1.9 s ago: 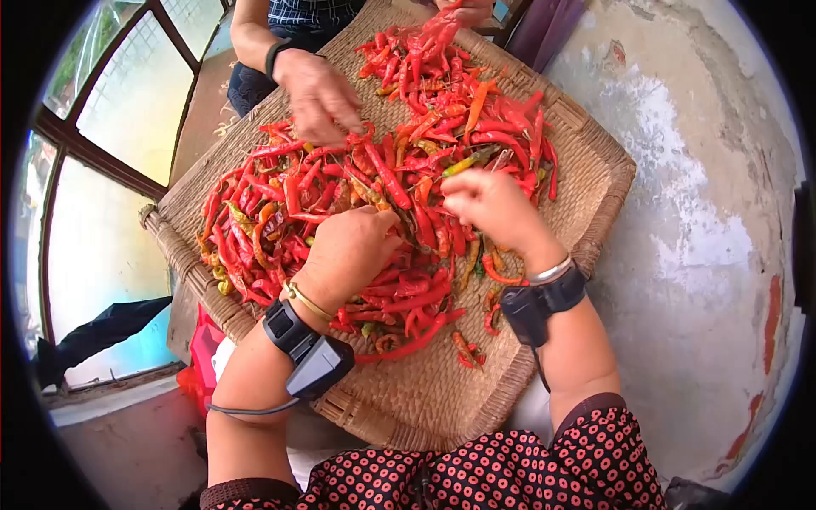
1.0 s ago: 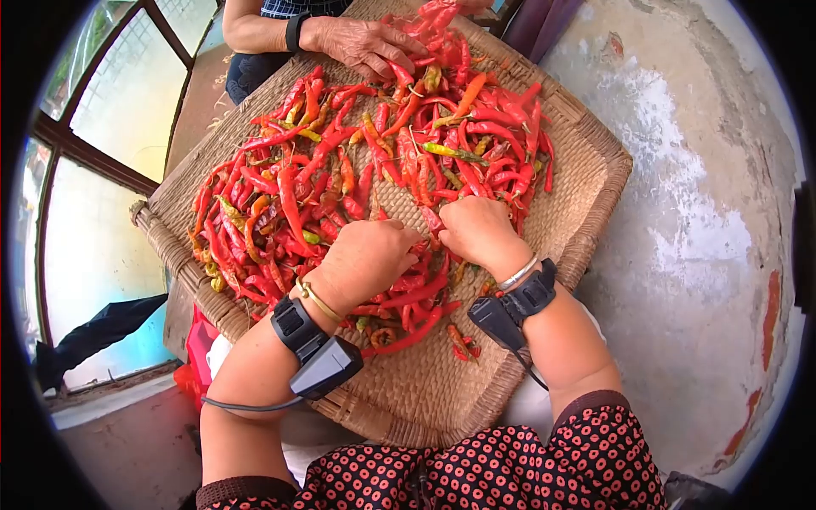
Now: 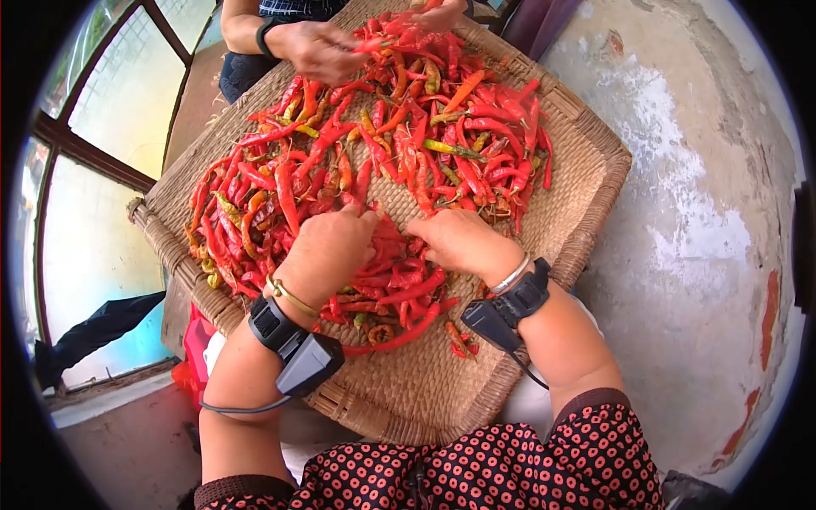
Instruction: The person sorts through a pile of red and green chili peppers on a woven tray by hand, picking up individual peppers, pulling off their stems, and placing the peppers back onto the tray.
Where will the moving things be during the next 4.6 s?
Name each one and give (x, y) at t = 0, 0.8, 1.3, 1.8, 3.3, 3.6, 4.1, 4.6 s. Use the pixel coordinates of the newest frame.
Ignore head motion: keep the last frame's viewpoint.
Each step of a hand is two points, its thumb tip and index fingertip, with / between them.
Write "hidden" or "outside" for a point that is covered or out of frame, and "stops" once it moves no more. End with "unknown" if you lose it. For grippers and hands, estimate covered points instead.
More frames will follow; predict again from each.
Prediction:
long yellow-green chili: hidden hidden hidden hidden hidden hidden (342, 185) (398, 204)
orange-red chili: hidden (424, 245) (414, 209) (403, 155) hidden hidden hidden hidden
handful of red chilies: hidden hidden hidden (261, 224) (277, 181) (334, 177) (311, 201) hidden
straight red chili: hidden hidden hidden hidden hidden hidden (422, 185) (473, 108)
left hand: (368, 250)/(371, 222) (399, 252)/(406, 238) (393, 225)/(395, 211) (398, 257)/(394, 235) (303, 204)/(278, 188) (365, 239)/(360, 198) (404, 248)/(412, 239) (407, 253)/(416, 241)
right hand: (428, 251)/(418, 233) (480, 148)/(485, 113) (435, 217)/(433, 214) (439, 199)/(439, 186) (462, 153)/(458, 138) (412, 225)/(410, 202) (415, 202)/(418, 194) (498, 120)/(481, 111)

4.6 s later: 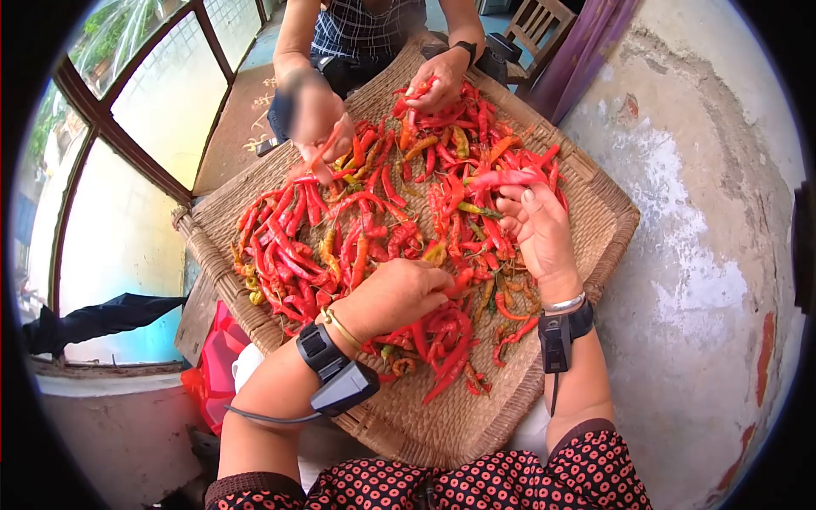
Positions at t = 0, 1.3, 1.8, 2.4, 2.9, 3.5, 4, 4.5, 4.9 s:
long yellow-green chili: (435, 254) (403, 232) (412, 230) (489, 193) (518, 190) stops
slender red chili: hidden hidden hidden (457, 283) (459, 287) (470, 281) (498, 145) hidden hidden
left hand: (440, 296)/(448, 286) (410, 226)/(411, 241) (417, 230)/(429, 232) (449, 299)/(446, 270) (437, 318)/(441, 297) (438, 292)/(436, 276) (428, 280)/(423, 262) (433, 289)/(434, 276) (511, 353)/(540, 324)
right hand: (524, 191)/(511, 181) (469, 235)/(467, 233) (447, 257)/(440, 243) (487, 223)/(478, 228) (471, 292)/(469, 277) (497, 287)/(500, 280) (514, 206)/(511, 195) (530, 257)/(533, 246) (521, 255)/(529, 250)

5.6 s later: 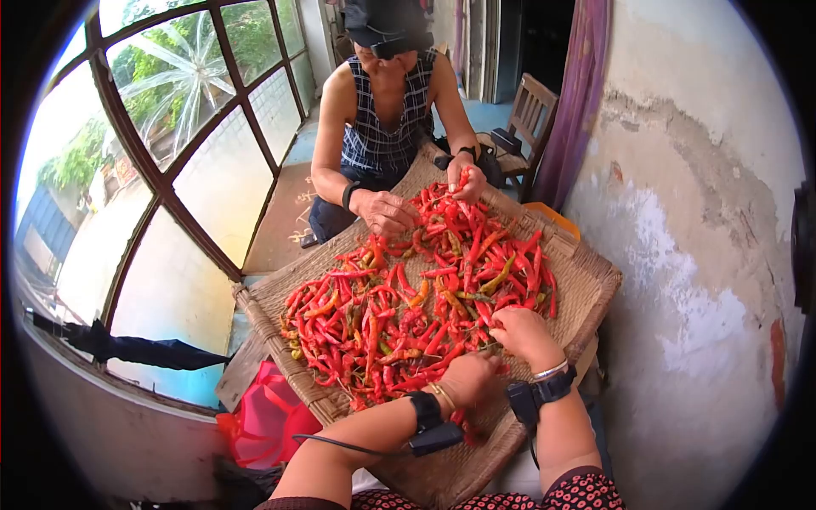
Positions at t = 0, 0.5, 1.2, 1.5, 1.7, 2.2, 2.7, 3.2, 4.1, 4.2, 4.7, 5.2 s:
plump red chili: hidden hidden hidden hidden hidden hidden hidden hidden (442, 327) (436, 331) (424, 325) (417, 312)
left hand: (491, 381)/(494, 366) (467, 355)/(468, 347) (459, 302)/(462, 295) (502, 363)/(504, 356) (503, 354)/(502, 354) (461, 285)/(467, 289) (439, 271)/(450, 281) (457, 422)/(474, 415) (457, 338)/(462, 337) (448, 343)/(455, 339) (433, 337)/(437, 339) (428, 320)/(434, 323)
right hand: (493, 331)/(500, 322) (472, 342)/(471, 336) (500, 308)/(496, 298) (507, 302)/(499, 299) (506, 300)/(500, 297) (518, 297)/(511, 296) (507, 300)/(501, 297) (502, 308)/(496, 307) (469, 343)/(467, 330) (463, 357)/(461, 341) (463, 337)/(464, 333) (435, 338)/(436, 320)

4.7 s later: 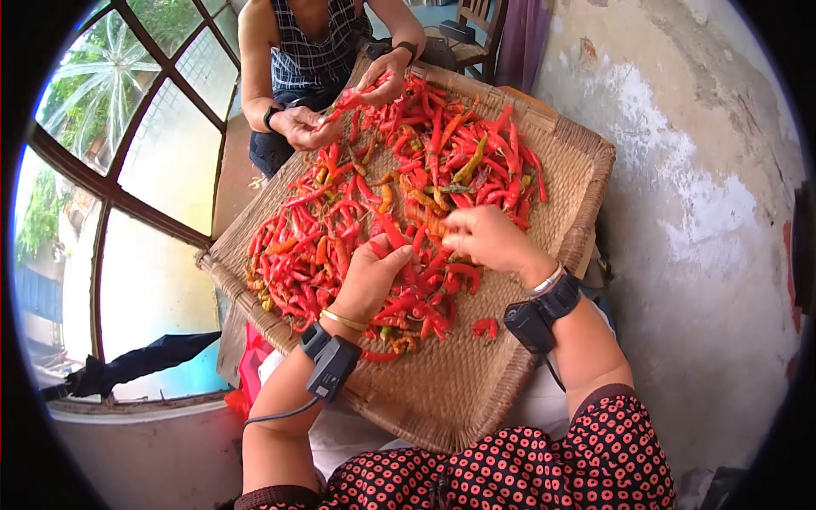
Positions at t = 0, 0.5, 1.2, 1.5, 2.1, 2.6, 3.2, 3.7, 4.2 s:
plump red chili: (393, 233) (382, 220) (411, 186) hidden hidden hidden hidden hidden hidden
long glossy red chili: hidden (398, 265) (386, 257) (396, 250) (431, 174) stops
tapered red chili: hidden hidden hidden hidden hidden (435, 263) (451, 164) hidden hidden
left hand: (406, 246)/(413, 247) (396, 226)/(404, 229) (377, 215)/(395, 222) (379, 216)/(392, 217) (371, 217)/(381, 211) (446, 341)/(457, 327) (471, 345)/(482, 327) (425, 272)/(430, 254) (398, 267)/(394, 259)
right hand: (443, 240)/(444, 234) (410, 247)/(407, 225) (434, 212)/(430, 217) (440, 199)/(435, 193) (446, 194)/(436, 194) (455, 276)/(455, 264) (471, 160)/(471, 145) (423, 232)/(416, 228) (435, 232)/(427, 226)

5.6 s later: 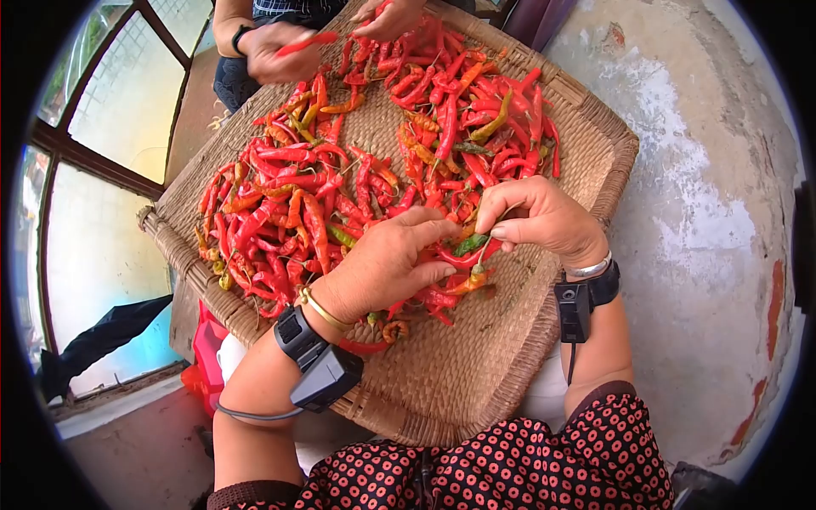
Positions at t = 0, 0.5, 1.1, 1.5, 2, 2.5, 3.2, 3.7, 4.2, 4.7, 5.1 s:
small dark green chili: (471, 244) (447, 224) (446, 220) (437, 216) (448, 224) (421, 101) stops
curved red chili: (464, 259) (460, 232) (441, 236) (526, 95) hidden hidden hidden hidden hidden hidden hidden
left hand: (447, 264)/(455, 228) (435, 248)/(427, 242) (436, 247)/(434, 235) (423, 243)/(426, 217) (437, 246)/(444, 223) (423, 261)/(417, 242) (417, 253)/(416, 243) (421, 217)/(417, 218) (421, 257)/(400, 250) (431, 270)/(427, 255) (427, 272)/(423, 264)
right hand: (494, 234)/(480, 230) (484, 208)/(461, 201) (466, 215)/(466, 216) (550, 117)/(533, 109) (455, 211)/(446, 208) (518, 122)/(504, 106) (445, 251)/(428, 222) (446, 223)/(440, 215) (512, 111)/(490, 89) (436, 220)/(427, 196) (439, 223)/(431, 200)

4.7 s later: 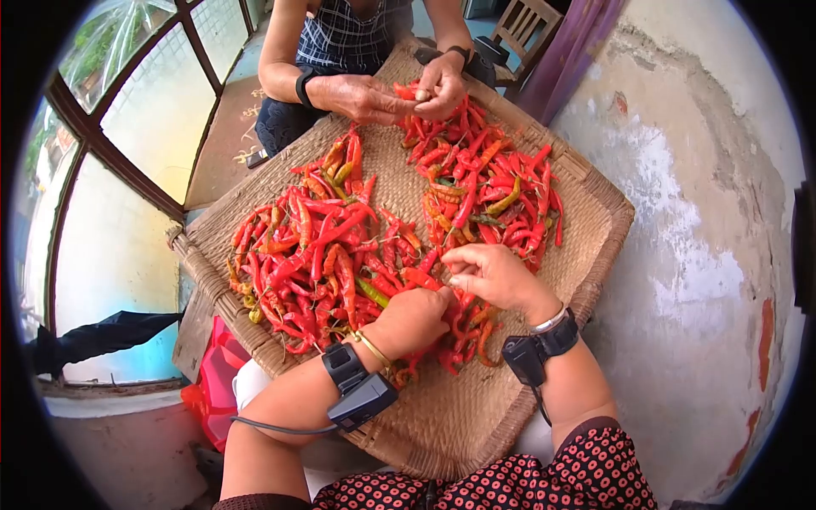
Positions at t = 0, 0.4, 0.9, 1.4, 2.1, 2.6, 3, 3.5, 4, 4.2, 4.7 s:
curved orange-red chili: hidden hidden hidden hidden (445, 265) (475, 206) stops
thin red chili: hidden hidden hidden hidden hidden (451, 276) (452, 274) (440, 286) (425, 277) (435, 285) hidden
left hand: (445, 323)/(442, 311) (441, 325)/(438, 318) (435, 288)/(433, 283) (419, 281)/(413, 268) (437, 293)/(441, 278) (427, 267)/(425, 259) (426, 266)/(427, 257) (418, 275)/(420, 257) (418, 248)/(418, 236) (432, 263)/(434, 250) (404, 263)/(403, 249)
right hand: (454, 281)/(448, 260) (456, 284)/(451, 264) (471, 286)/(459, 274) (483, 238)/(477, 220) (439, 281)/(436, 277) (503, 211)/(514, 191) (478, 242)/(491, 202) (474, 242)/(465, 230) (436, 281)/(428, 262) (438, 300)/(430, 292) (462, 243)/(454, 228)

